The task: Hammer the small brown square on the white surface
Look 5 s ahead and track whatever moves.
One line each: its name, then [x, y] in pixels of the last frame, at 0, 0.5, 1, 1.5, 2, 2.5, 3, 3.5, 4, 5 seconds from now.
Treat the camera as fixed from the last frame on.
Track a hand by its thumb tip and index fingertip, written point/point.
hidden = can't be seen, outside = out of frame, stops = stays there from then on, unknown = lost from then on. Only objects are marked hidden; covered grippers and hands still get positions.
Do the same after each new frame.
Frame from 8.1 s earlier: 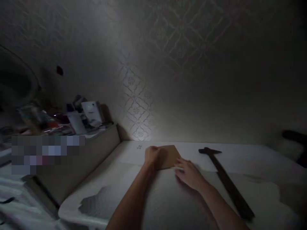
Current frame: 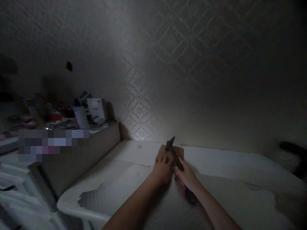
right hand: [174, 167]/[171, 156] [175, 168]/[172, 156] [175, 168]/[173, 155] [178, 168]/[176, 153] [182, 170]/[178, 154] stops

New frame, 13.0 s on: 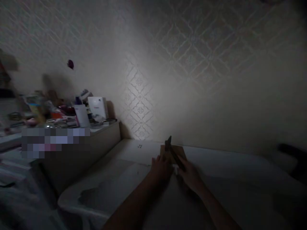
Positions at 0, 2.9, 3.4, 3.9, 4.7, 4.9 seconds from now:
dark hammer with wooden handle: [180, 164] [198, 172] [202, 168] [202, 168] [204, 170] [204, 170]
left hand: [173, 168]/[170, 158] [172, 166]/[170, 163] [149, 151]/[146, 148] [148, 150]/[143, 146] [147, 150]/[145, 147] [146, 151]/[146, 148]
right hand: [179, 169]/[174, 155] [193, 164]/[193, 168] [198, 169]/[196, 169] [196, 167]/[194, 159] [185, 170]/[180, 163] [184, 170]/[180, 163]

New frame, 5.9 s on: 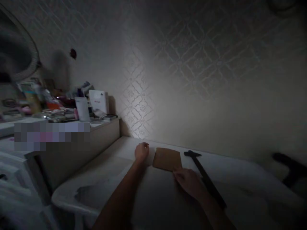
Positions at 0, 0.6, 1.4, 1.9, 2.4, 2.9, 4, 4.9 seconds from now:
small metal tack: [147, 146] [159, 156] [159, 157] [158, 157] [159, 157] [159, 157] hidden [159, 151]
left hand: [147, 147]/[149, 145] [163, 158]/[163, 155] [159, 161]/[160, 161] [156, 161]/[158, 160] [158, 158]/[157, 160] [160, 158]/[158, 160] [155, 160]/[155, 161] [160, 152]/[160, 153]

